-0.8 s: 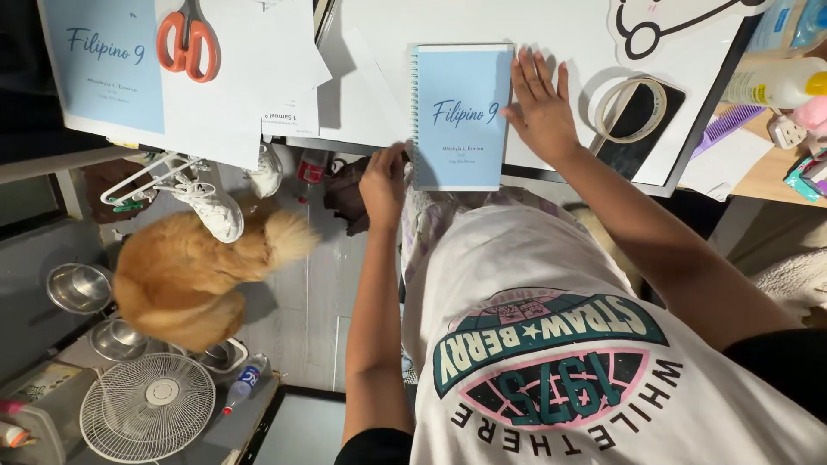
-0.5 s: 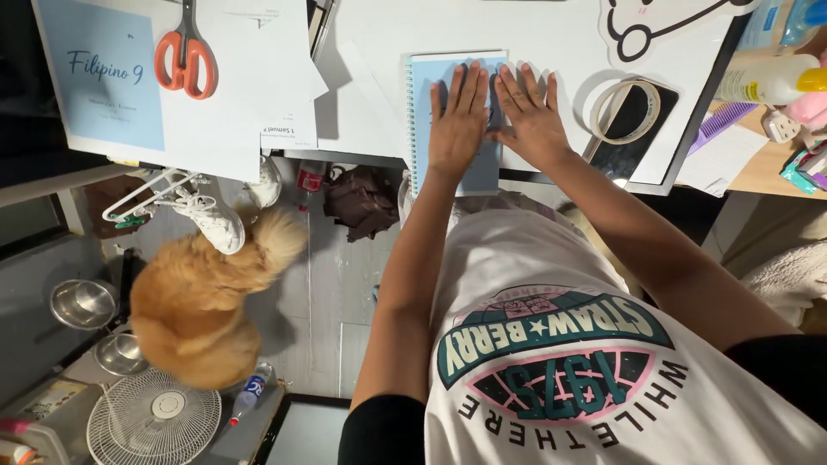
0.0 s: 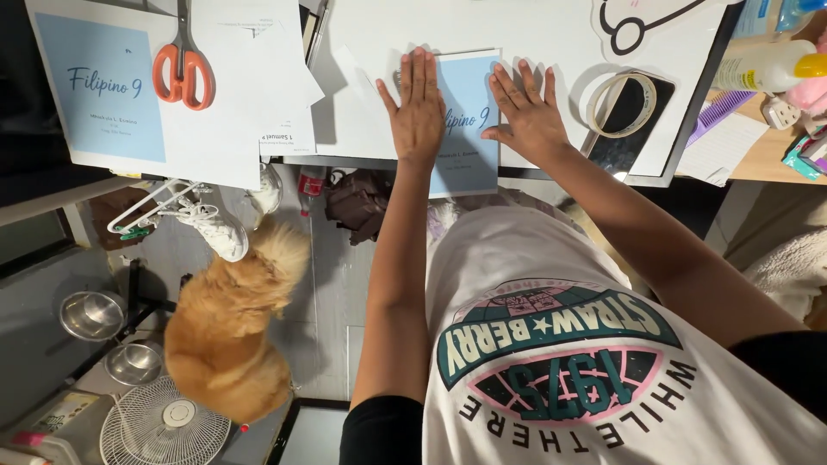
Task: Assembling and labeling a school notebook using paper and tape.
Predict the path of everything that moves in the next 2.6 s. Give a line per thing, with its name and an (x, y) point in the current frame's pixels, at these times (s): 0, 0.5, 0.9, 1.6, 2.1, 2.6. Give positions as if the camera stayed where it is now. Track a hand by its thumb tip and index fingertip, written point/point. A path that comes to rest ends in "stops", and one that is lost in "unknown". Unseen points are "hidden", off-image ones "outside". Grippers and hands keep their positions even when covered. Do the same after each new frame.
blue spiral notebook labeled Filipino 9: (455, 124) (444, 119) (444, 94) (459, 59) (460, 87) (464, 88)
left hand: (436, 89)/(429, 49) (404, 163)/(400, 169) (408, 154)/(408, 141) (423, 153)/(419, 124) (416, 149)/(404, 123) (457, 156)/(445, 121)
right hand: (483, 138)/(493, 77) (507, 137)/(498, 131) (492, 106)/(493, 103) (527, 77)/(525, 66) (504, 113)/(509, 88) (467, 153)/(476, 92)

